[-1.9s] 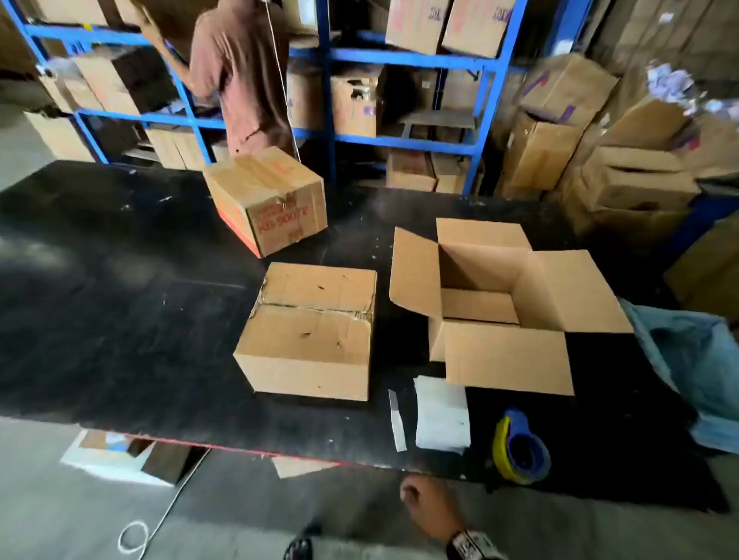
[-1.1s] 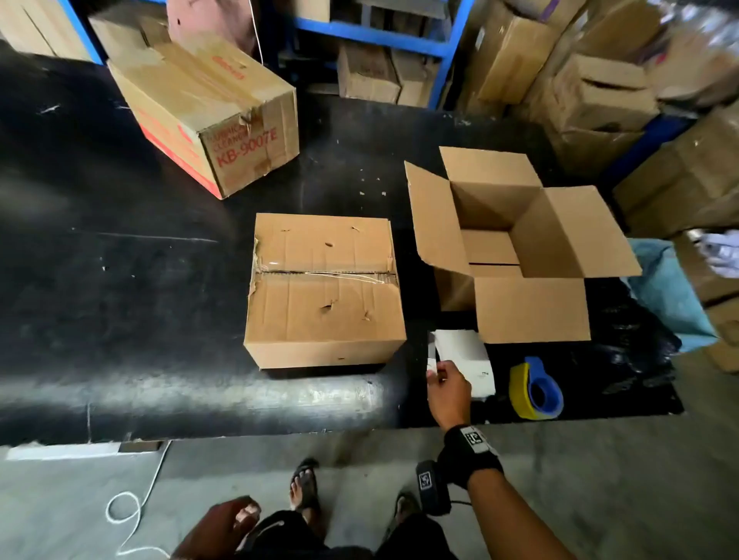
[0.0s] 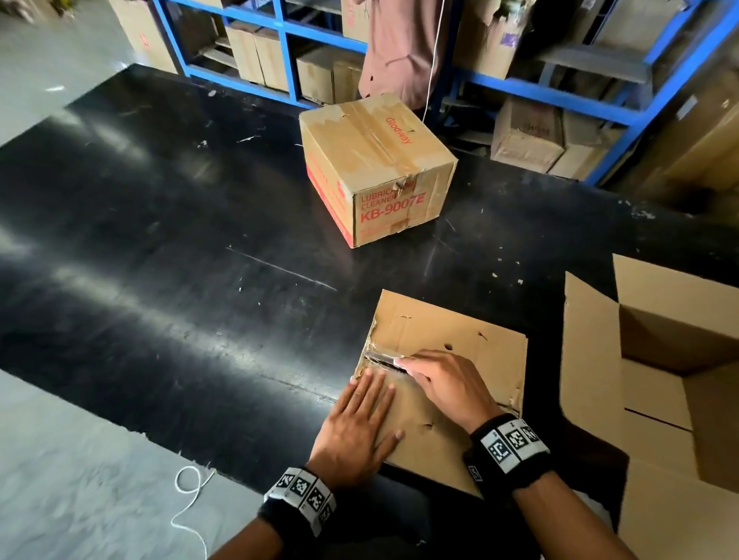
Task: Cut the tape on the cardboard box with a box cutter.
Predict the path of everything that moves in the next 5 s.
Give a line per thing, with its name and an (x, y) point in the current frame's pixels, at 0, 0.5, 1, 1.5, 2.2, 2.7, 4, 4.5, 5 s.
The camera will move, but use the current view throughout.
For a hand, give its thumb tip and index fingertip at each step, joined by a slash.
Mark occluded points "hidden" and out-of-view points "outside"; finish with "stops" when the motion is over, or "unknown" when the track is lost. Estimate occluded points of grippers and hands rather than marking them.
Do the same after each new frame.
white box cutter: (398, 363) (398, 364) (414, 379) (505, 418) (569, 442) (555, 443) (554, 454) (390, 382) (354, 366)
left hand: (399, 431)/(389, 386) (399, 431)/(388, 387) (398, 430)/(388, 387) (398, 430)/(386, 386) (407, 429)/(392, 384) (409, 432)/(397, 385) (403, 425)/(399, 388) (363, 405)/(360, 361) (355, 415)/(365, 371)
right hand: (413, 370)/(397, 358) (414, 374)/(399, 362) (439, 381)/(411, 378) (519, 406)/(494, 398) (565, 438)/(552, 424) (545, 438)/(539, 421) (547, 437)/(537, 424) (403, 377)/(402, 363) (376, 366)/(374, 359)

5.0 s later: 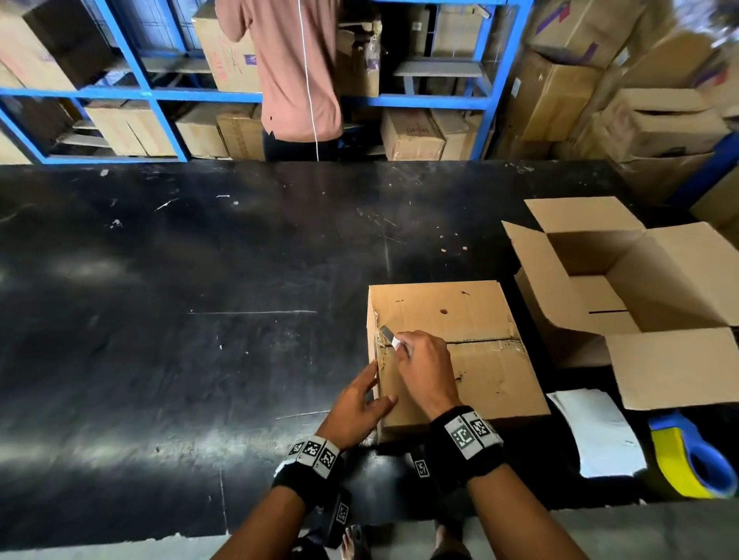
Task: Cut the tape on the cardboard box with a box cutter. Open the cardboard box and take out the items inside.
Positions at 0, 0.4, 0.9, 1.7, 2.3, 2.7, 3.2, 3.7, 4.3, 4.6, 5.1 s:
white box cutter: (393, 339) (385, 352) (394, 375) (568, 420) (571, 461) stops
worn brown cardboard box: (453, 354) (453, 354) (453, 354) (453, 354) (453, 354) (451, 361) (457, 365) (473, 392) (457, 387) (457, 369) (451, 371)
left hand: (395, 397)/(386, 358) (396, 394)/(392, 355) (395, 396)/(392, 360) (440, 409)/(405, 371) (432, 402)/(392, 367) (414, 388)/(379, 361) (421, 387)/(380, 364) (411, 426)/(409, 444) (433, 427)/(406, 375) (434, 426)/(409, 375) (438, 424)/(410, 374)
right hand: (398, 345)/(393, 340) (395, 357)/(390, 362) (402, 367)/(398, 370) (564, 432)/(554, 420) (550, 390)/(543, 388) (524, 358)/(521, 351) (539, 355)/(534, 357) (544, 423)/(542, 428) (482, 375)/(469, 344) (481, 308)/(483, 263) (440, 296)/(442, 280)

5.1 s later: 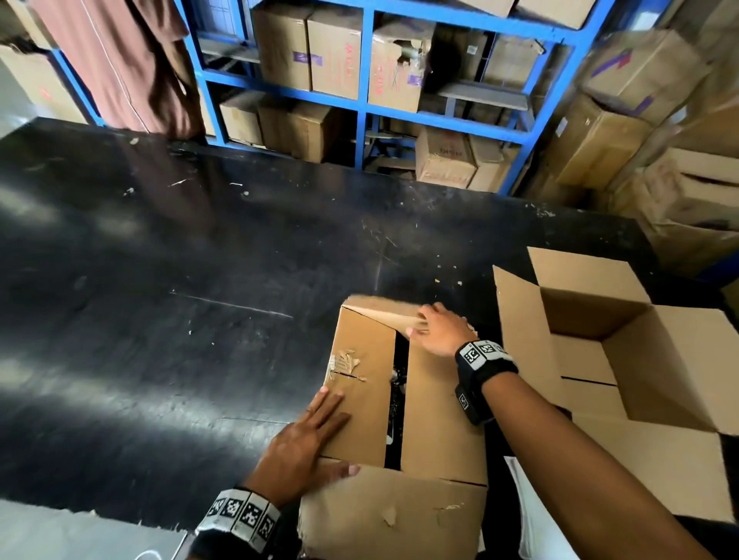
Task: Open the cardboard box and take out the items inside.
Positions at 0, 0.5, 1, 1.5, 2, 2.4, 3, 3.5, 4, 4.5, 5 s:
worn brown cardboard box: (398, 413) (398, 407) (414, 416) (403, 411) (401, 410) (398, 411) (393, 409) (392, 397) stops
white and green pouch: hidden hidden (393, 418) (393, 418) (393, 418) (393, 418) (393, 418) (393, 418) (388, 401) (384, 390) (429, 353)
white and green pouch: hidden hidden (428, 420) (428, 420) (428, 420) (428, 420) (428, 420) (428, 420) (420, 413) (427, 393) (498, 353)
left hand: (361, 469)/(352, 407) (355, 468)/(350, 410) (359, 471)/(351, 410) (365, 464)/(350, 415) (415, 453)/(394, 433) (293, 398)/(275, 385) (331, 395)/(312, 378) (399, 362)/(382, 356) (394, 396)/(364, 367) (399, 377)/(366, 352) (434, 338)/(404, 318)
right hand: (408, 331)/(418, 314) (390, 410)/(404, 410) (554, 391)/(552, 390) (462, 420)/(469, 410) (473, 420)/(484, 392) (471, 421)/(480, 412) (473, 416)/(486, 410) (427, 382)/(431, 384) (419, 401)/(425, 399) (413, 386)/(445, 366) (480, 341)/(500, 340)

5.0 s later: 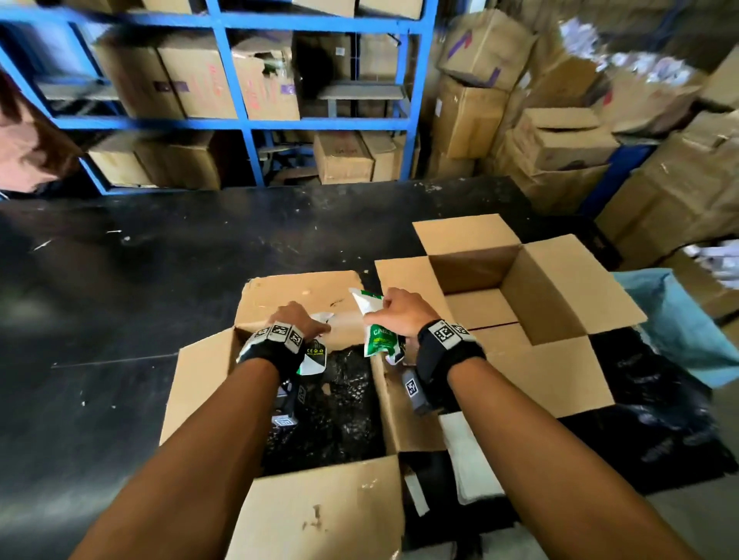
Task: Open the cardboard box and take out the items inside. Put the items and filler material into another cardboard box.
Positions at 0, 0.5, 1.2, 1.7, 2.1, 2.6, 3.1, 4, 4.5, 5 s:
white and green pouch: (314, 345) (490, 290) (487, 293) (475, 323) (473, 324) (473, 333) stops
white and green pouch: (379, 326) (533, 288) (505, 295) (494, 324) (497, 320) (508, 323) stops
bunch of black bubble wrap: (652, 393) (652, 393) (652, 393) (652, 393) (652, 393) (652, 393) (652, 393) (652, 393) (620, 382) (625, 379)
left hand: (328, 329)/(299, 320) (465, 272)/(434, 265) (479, 287)/(447, 282) (474, 322)/(454, 318) (473, 320)/(443, 309) (509, 296)/(480, 282) (657, 368)/(612, 346) (672, 389)/(593, 352) (606, 376)/(565, 358) (609, 378)/(594, 366)
right hand: (364, 320)/(385, 314) (512, 283)/(521, 279) (495, 291)/(502, 282) (490, 326)/(491, 316) (489, 312)/(497, 305) (526, 286)/(525, 282) (686, 344)/(689, 349) (612, 325)/(598, 299) (607, 346)/(585, 341) (626, 353)/(623, 342)

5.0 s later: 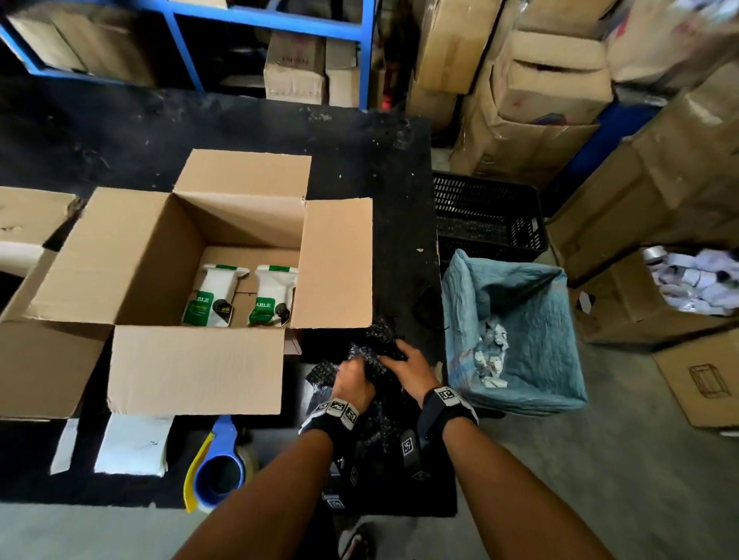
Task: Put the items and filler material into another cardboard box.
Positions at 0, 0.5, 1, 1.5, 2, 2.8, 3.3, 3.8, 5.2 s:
bunch of black bubble wrap: (372, 387) (403, 422) (354, 340) (199, 197) (232, 260) (243, 273) (229, 280) stops
left hand: (367, 381)/(366, 363) (411, 400)/(411, 383) (359, 306)/(351, 288) (182, 156)/(182, 148) (195, 256)/(189, 228) (230, 280)/(236, 253) (225, 409)/(229, 402) unknown
right hand: (377, 359)/(382, 345) (412, 385)/(413, 373) (357, 275)/(353, 259) (173, 140)/(177, 123) (261, 249)/(262, 229) (249, 265)/(261, 247) (358, 366)/(363, 355) unknown

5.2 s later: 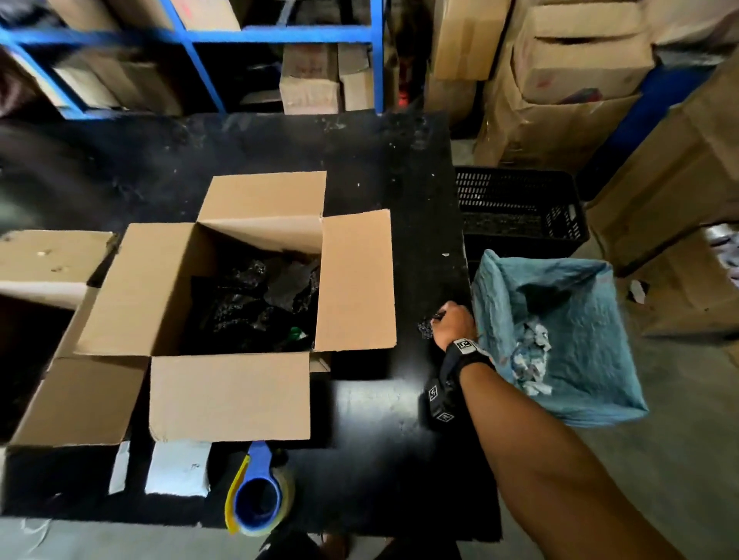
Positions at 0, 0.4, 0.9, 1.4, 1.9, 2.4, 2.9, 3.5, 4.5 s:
bunch of black bubble wrap: (256, 303) (256, 303) (256, 303) (256, 303) (263, 310) (282, 313) (264, 314) (257, 302) (244, 306)

